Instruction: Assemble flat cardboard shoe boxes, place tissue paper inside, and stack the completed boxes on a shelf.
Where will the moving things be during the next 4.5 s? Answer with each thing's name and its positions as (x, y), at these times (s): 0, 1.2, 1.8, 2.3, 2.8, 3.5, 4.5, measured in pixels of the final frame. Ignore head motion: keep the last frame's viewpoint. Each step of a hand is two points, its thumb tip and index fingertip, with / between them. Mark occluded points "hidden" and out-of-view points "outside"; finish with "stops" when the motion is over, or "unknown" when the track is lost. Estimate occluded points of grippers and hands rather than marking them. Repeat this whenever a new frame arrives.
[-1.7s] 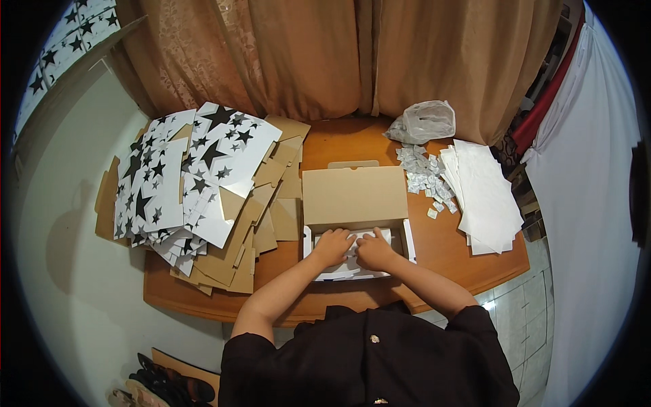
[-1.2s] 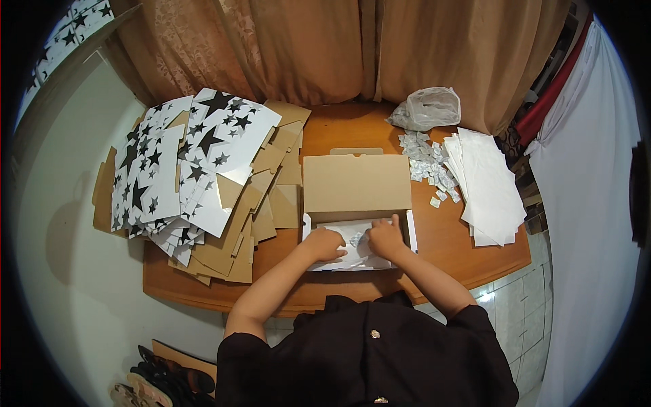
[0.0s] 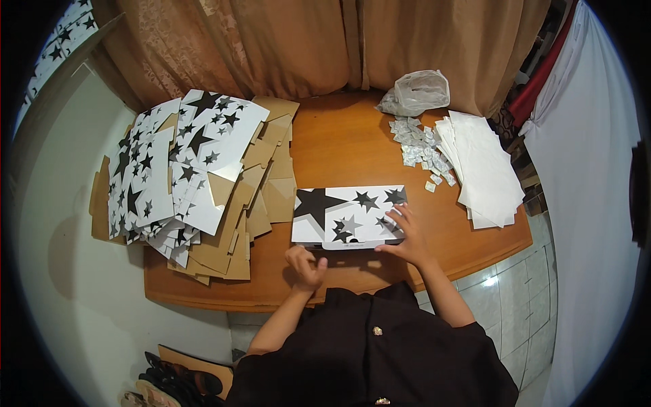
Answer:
star-patterned shoe box: (350, 217) (355, 209) (357, 205) (356, 202) (355, 208) (351, 235) hidden
left hand: (326, 259)/(314, 251) (333, 241)/(333, 230) (351, 239)/(341, 231) (348, 235)/(340, 228) (346, 250)/(340, 237) (337, 266)/(341, 253) unknown
right hand: (380, 247)/(390, 216) (385, 237)/(379, 224) (367, 244)/(363, 235) (366, 230)/(367, 224) (391, 196)/(397, 175) (399, 258)/(387, 228) unknown

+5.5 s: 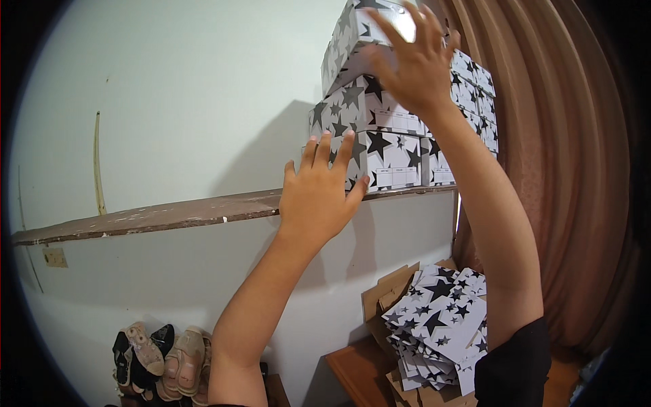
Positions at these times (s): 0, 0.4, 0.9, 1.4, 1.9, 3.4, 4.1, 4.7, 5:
star-patterned shoe box: (368, 46) (359, 63) hidden hidden hidden hidden hidden hidden hidden
left hand: (363, 181)/(348, 137) (371, 191)/(364, 156) (385, 253)/(396, 232) (404, 381)/(403, 372) (386, 398)/(383, 389) outside unknown
right hand: (381, 46)/(373, 16) (355, 74)/(361, 49) (427, 228)/(426, 199) (464, 400)/(477, 388) (450, 354)/(452, 350) unknown

